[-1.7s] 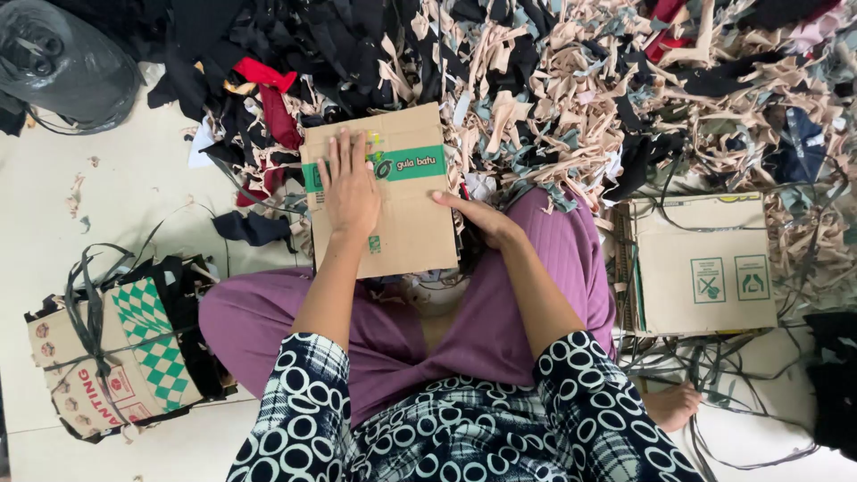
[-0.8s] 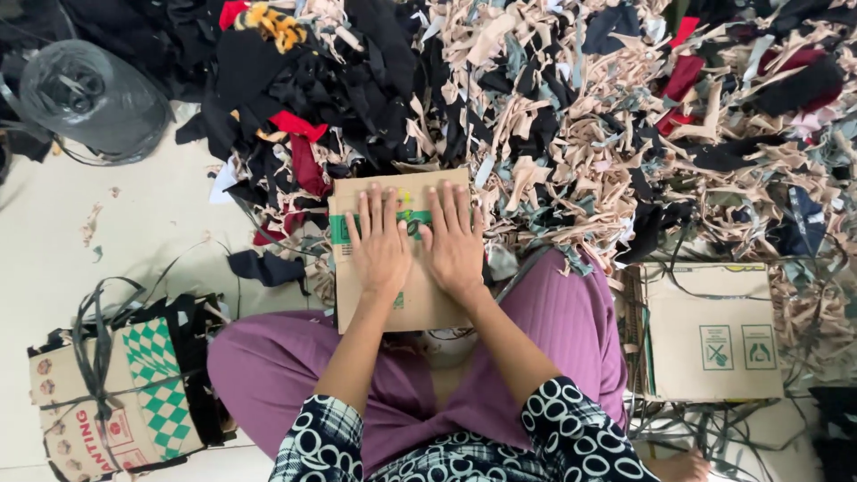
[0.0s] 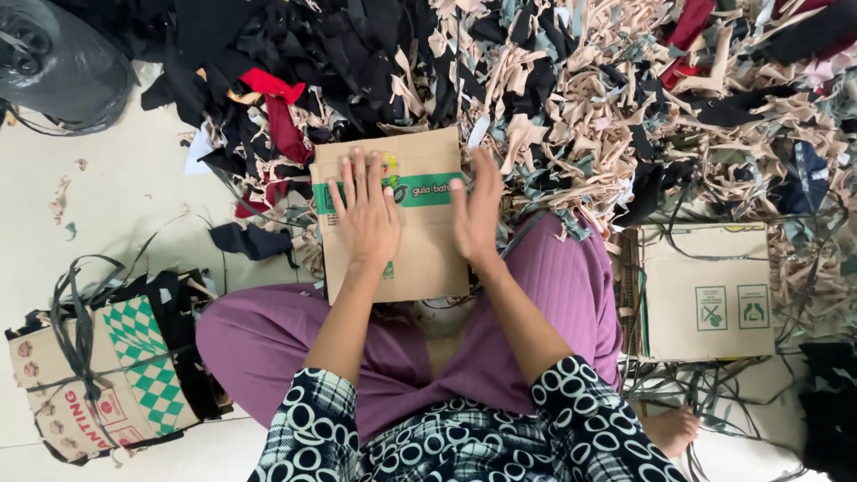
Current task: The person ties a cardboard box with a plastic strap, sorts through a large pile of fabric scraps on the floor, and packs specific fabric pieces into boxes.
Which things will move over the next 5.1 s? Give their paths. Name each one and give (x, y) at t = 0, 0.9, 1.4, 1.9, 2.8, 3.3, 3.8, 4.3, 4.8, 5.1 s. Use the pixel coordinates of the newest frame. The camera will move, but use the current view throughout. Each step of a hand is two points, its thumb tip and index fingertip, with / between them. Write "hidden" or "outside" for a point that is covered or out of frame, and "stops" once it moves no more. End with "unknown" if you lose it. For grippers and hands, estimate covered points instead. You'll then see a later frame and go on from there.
dark gray plastic strap: hidden (493, 189) (492, 200) (525, 174) (495, 156) (475, 171) (461, 164) (405, 174) (400, 190) (397, 192)
left hand: (387, 188)/(376, 154) (389, 190)/(379, 156) (390, 190)/(380, 154) (389, 188)/(379, 155) (414, 186)/(416, 163) (470, 185)/(475, 185) (453, 181)/(466, 185) (298, 209)/(293, 203) (289, 216)/(293, 228) (275, 221)/(287, 245)
right hand: (459, 179)/(473, 148) (499, 190)/(490, 174) (496, 221)/(486, 206) (501, 206)/(503, 196) (485, 179)/(483, 160) (516, 172)/(499, 136) (659, 71)/(696, 57) (406, 190)/(402, 184) (396, 212)/(391, 198) (393, 212)/(388, 200)

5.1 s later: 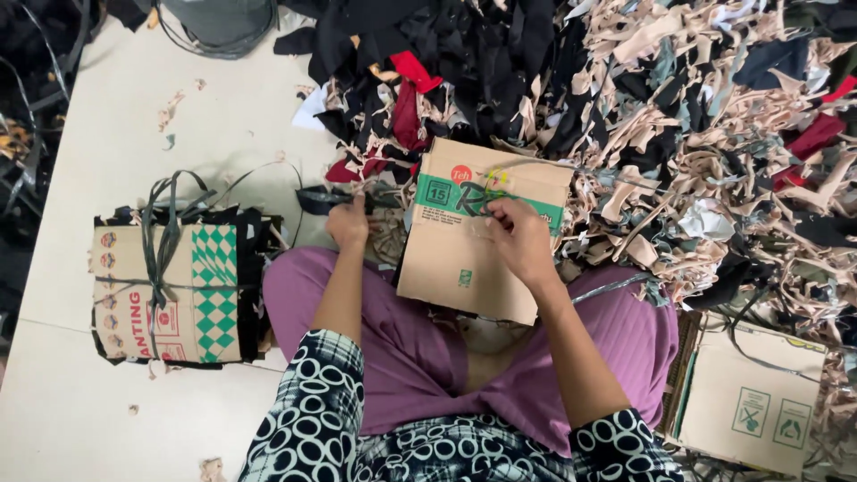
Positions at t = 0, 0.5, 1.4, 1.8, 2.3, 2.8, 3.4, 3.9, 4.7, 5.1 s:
dark gray plastic strap: (489, 204) (487, 206) (439, 203) (452, 201) (462, 208) (470, 202) (483, 204) (483, 214) (474, 221) (484, 226)
dark navy fabric scrap: (321, 199) (331, 197) (436, 185) (425, 176) (331, 159) stops
left hand: (357, 193)/(361, 220) (338, 191)/(342, 208) (419, 224)/(416, 169) (405, 174)/(400, 175) (452, 213)/(452, 220) (478, 222)/(475, 228) (475, 208)/(459, 228) (471, 215)/(475, 218) (470, 241)/(470, 236) (487, 244)/(480, 248)
right hand: (488, 223)/(489, 210) (491, 223)/(493, 213) (441, 231)/(444, 220) (450, 228)/(452, 220) (455, 228)/(457, 219) (455, 211)/(472, 174) (492, 214)/(494, 204) (492, 205)/(491, 214) (478, 179)/(481, 183) (479, 178)/(486, 178)

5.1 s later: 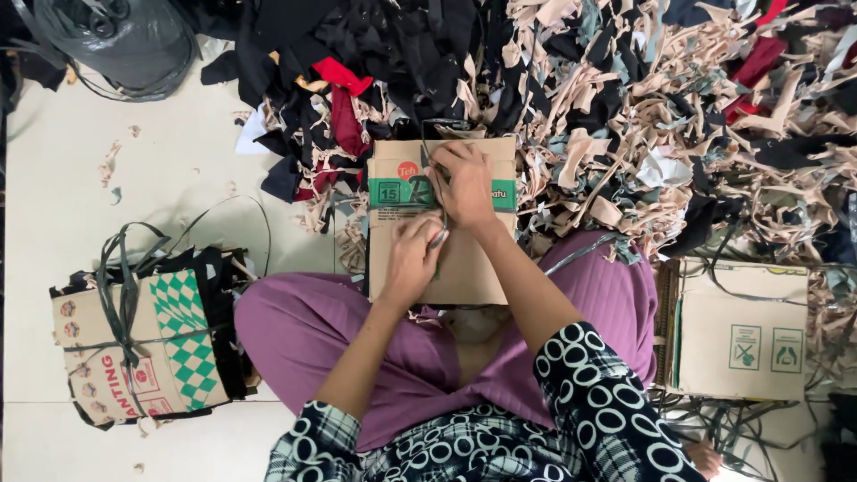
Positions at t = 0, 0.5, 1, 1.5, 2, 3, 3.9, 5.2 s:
dark gray plastic strap: (441, 217) (433, 213) (436, 205) (423, 211) (428, 208) (427, 216) (422, 216) (440, 233)
left hand: (446, 234)/(440, 241) (448, 239)/(440, 249) (431, 218)/(424, 210) (427, 214)/(425, 212) (425, 207)/(424, 207) (428, 214)/(427, 216) (433, 225)/(429, 226) (438, 262)/(443, 238)
right hand: (427, 170)/(433, 169) (435, 161)/(437, 163) (449, 194)/(454, 197) (436, 205)/(423, 198) (439, 219)/(445, 225) (434, 213)/(438, 214) (435, 212)/(436, 210) (424, 176)/(427, 175)

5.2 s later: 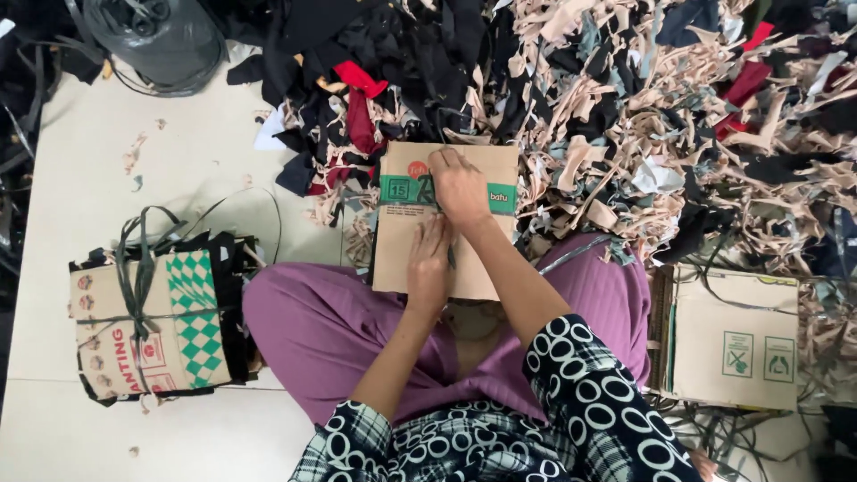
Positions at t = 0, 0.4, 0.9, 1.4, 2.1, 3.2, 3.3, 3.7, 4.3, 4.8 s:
dark gray plastic strap: (446, 220) (442, 209) (426, 189) stops
dark gray plastic strap: hidden hidden (469, 293) (458, 297) (452, 266) (453, 275) (453, 276) (453, 277) (465, 233) (472, 183)
left hand: (443, 247)/(449, 222) (434, 243)/(443, 222) (428, 285)/(457, 246) (442, 312)/(458, 273) (468, 241)/(469, 233) (480, 228)/(473, 227) (479, 228)/(472, 226) (474, 225)/(467, 226) (488, 220)/(484, 211) (482, 203)/(483, 198)
right hand: (432, 166)/(435, 165) (438, 160)/(438, 157) (472, 313)/(469, 311) (450, 317)/(461, 319) (450, 165)/(453, 146) (458, 150)/(458, 132) (458, 145)/(462, 123) (460, 140)/(471, 131) (494, 18)/outside outside

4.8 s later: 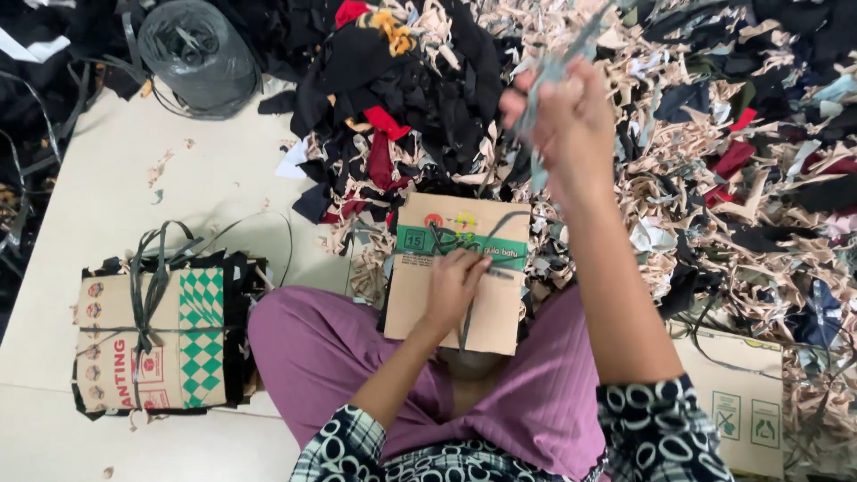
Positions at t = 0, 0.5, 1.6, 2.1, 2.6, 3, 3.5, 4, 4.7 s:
dark gray plastic strap: (482, 246) (468, 267) (462, 253) (467, 256) (468, 247) (464, 253) (456, 265) stops
left hand: (487, 262)/(488, 257) (464, 219)/(490, 244) (475, 228)/(486, 237) (476, 227)/(483, 233) (476, 233)/(472, 245) (457, 248)/(453, 254) (428, 250)/(414, 261) (420, 256)/(401, 269) (457, 209)/(456, 176)
right hand: (546, 89)/(553, 63) (458, 303)/(445, 291) (455, 263)/(460, 256) (475, 252)/(472, 242) (477, 233)/(474, 226) (489, 244)/(487, 245) (478, 271)/(483, 266) (482, 272)/(488, 271) (465, 267)/(465, 263)

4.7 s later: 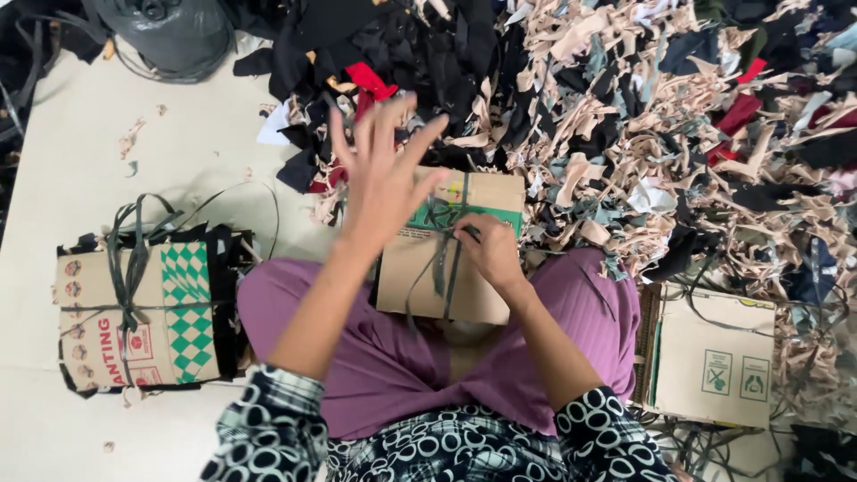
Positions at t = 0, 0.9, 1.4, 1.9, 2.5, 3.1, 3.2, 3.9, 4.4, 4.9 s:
dark gray plastic strap: (450, 234) (453, 238) (459, 240) (468, 237) (466, 237) (458, 239) stops
left hand: (446, 170)/(444, 133) (453, 217)/(459, 233) (442, 234)/(431, 241) (464, 254)/(456, 253) (464, 247)/(454, 253) (461, 228)/(454, 234) (460, 228)/(453, 236) (458, 233)/(458, 233) (465, 245)/(457, 247) (461, 271)/(454, 274)
right hand: (457, 233)/(457, 229) (472, 234)/(469, 222) (494, 229)/(496, 224) (527, 198)/(536, 196) (498, 216)/(499, 219) (473, 235)/(472, 232) (471, 227)/(472, 222) (468, 235)/(463, 232) (476, 220)/(473, 215) (470, 191)/(467, 191)

